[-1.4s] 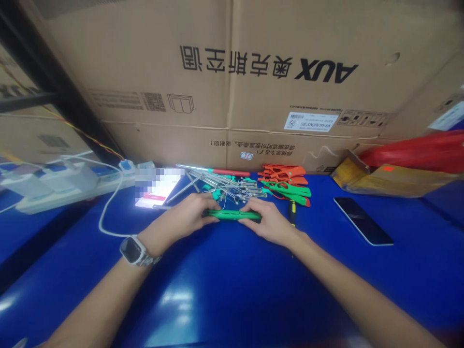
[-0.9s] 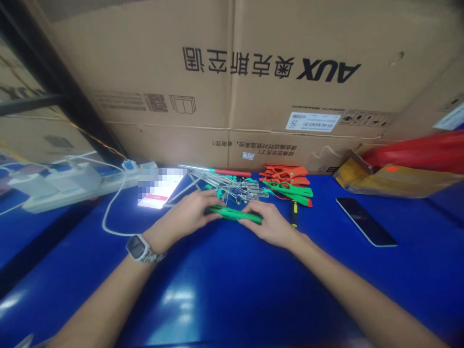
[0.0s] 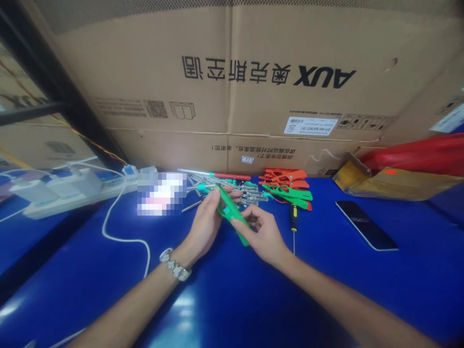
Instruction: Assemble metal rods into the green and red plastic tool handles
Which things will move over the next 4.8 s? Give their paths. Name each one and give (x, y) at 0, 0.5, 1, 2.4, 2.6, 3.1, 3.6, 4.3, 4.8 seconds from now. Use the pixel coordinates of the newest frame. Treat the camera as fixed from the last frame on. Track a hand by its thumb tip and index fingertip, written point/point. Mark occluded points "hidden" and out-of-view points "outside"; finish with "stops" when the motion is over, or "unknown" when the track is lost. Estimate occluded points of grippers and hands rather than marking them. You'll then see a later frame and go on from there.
green plastic handle body: (233, 215) (225, 203) (229, 214) stops
metal rod with teal collar: (205, 188) (227, 166) (277, 180) (269, 170) (261, 172) (255, 174) (253, 175) (248, 173) (247, 174)
left hand: (223, 188)/(233, 190) (237, 206)/(233, 214) (239, 218)/(240, 218) (242, 224)/(235, 234) (244, 225)/(238, 234) (239, 221)/(236, 224) (238, 222)/(237, 221) (234, 223)/(234, 224) (234, 221)/(232, 221)
right hand: (231, 221)/(242, 226) (241, 208)/(246, 209) (254, 184)/(252, 195) (243, 194)/(246, 204) (240, 195)/(242, 205) (235, 198)/(238, 207) (236, 199)/(235, 207) (234, 197)/(237, 205) (235, 197)/(245, 207)

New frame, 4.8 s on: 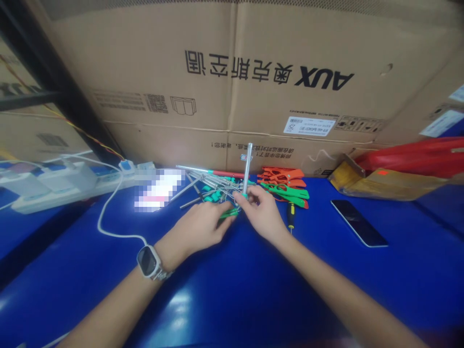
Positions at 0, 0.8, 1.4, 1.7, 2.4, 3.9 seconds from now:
green plastic handle body: (229, 214) (226, 214) (227, 212) (228, 211) (229, 209) (217, 214)
metal rod with teal collar: (247, 171) (264, 170) (277, 169) (279, 167) (281, 167) (260, 167)
left hand: (233, 218)/(230, 218) (236, 220)/(238, 212) (236, 218)/(236, 217) (237, 216)/(233, 219) (239, 212)/(237, 217) (246, 209)/(234, 203)

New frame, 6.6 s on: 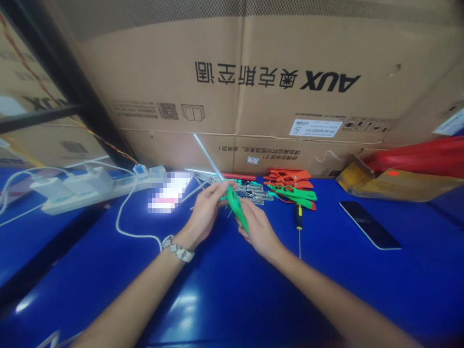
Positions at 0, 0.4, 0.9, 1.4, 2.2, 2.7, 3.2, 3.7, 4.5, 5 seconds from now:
green plastic handle body: (237, 209) (233, 214) (233, 220) (233, 209) (252, 216) (258, 231) (265, 248) (265, 248) (265, 248) (270, 248)
metal rod with teal collar: (210, 159) (204, 165) (209, 168) (209, 164) (190, 196) (208, 190) (209, 181) (209, 185) (206, 180) hidden
left hand: (230, 182)/(235, 182) (222, 176)/(227, 189) (225, 179)/(231, 193) (229, 184)/(234, 186) (210, 197)/(212, 196) (225, 196)/(225, 196) (228, 196)/(227, 198) (217, 175)/(219, 177) (221, 178)/(221, 190) (205, 166)/(211, 183)
right hand: (241, 202)/(231, 206) (222, 220)/(223, 219) (222, 212)/(227, 223) (227, 214)/(226, 212) (245, 230)/(248, 215) (226, 207)/(227, 215) (222, 205)/(221, 210) (220, 202)/(226, 215) (212, 191)/(221, 204) (218, 200)/(215, 208)

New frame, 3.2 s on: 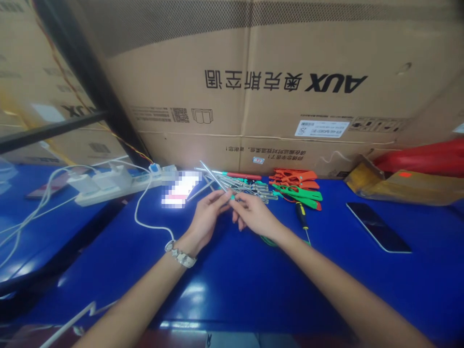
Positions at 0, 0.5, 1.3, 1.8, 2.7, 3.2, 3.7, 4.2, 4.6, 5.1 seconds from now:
green plastic handle body: (265, 239) (265, 239) (265, 239) (270, 240) (278, 241) (259, 224) (257, 209) (253, 208) (263, 208) (256, 212)
green handle cover half: hidden hidden hidden hidden hidden hidden hidden (252, 232) (258, 254) (259, 258)
metal rod with teal collar: (216, 180) (216, 184) (213, 179) hidden hidden (220, 201) hidden hidden hidden hidden
left hand: (233, 193)/(232, 196) (224, 174)/(225, 176) (227, 177)/(227, 188) (213, 166)/(218, 182) (224, 208)/(227, 202) (231, 205)/(236, 206) (246, 224)/(248, 209) (238, 215)/(240, 212) (227, 209)/(237, 208) (224, 208)/(237, 203)
right hand: (228, 202)/(227, 207) (226, 199)/(231, 212) (218, 189)/(227, 201) (224, 197)/(221, 205) (254, 214)/(256, 204) (255, 219)/(254, 215) (252, 212)/(249, 210) (253, 228)/(250, 225) (263, 251)/(243, 222) (252, 215)/(246, 206)

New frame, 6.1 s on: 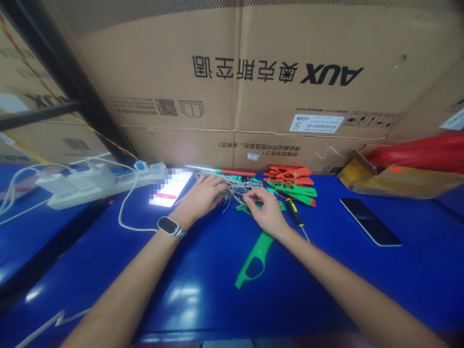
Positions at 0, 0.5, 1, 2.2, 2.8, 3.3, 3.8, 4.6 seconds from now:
metal rod with teal collar: hidden (211, 199) (207, 200) (210, 198) (204, 197) (200, 196) (198, 202) (205, 209)
left hand: (224, 194)/(230, 192) (226, 198)/(231, 200) (221, 203)/(228, 205) (229, 207)/(228, 214) (232, 208)/(224, 214) (226, 206)/(227, 205) (227, 204)/(226, 206) (220, 209)/(228, 210)
right hand: (245, 197)/(245, 202) (239, 203)/(238, 203) (235, 205)/(233, 206) (227, 215)/(235, 216) (231, 212)/(234, 214) (236, 225)/(236, 214) (236, 220)/(239, 211) (240, 208)/(239, 210)

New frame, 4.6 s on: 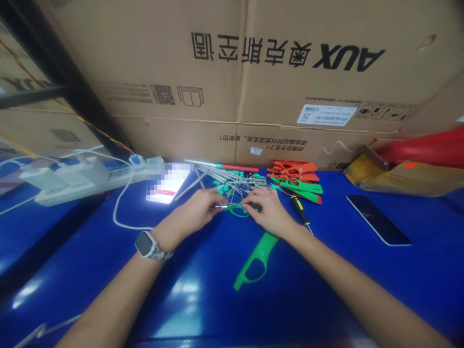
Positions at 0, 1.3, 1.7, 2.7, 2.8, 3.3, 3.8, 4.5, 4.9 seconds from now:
left hand: (221, 206)/(229, 207) (222, 210)/(223, 217) (223, 208)/(222, 217) (234, 208)/(234, 210) (235, 208)/(233, 212) (234, 210)/(231, 215) (233, 209)/(236, 211) (231, 209)/(235, 209) (234, 210)/(236, 217)
right hand: (242, 205)/(241, 207) (243, 206)/(240, 206) (247, 206)/(247, 208) (248, 207)/(247, 209) (248, 207)/(246, 209) (248, 212)/(248, 215) (247, 210)/(245, 208) (248, 210)/(245, 208) (247, 212)/(245, 214)

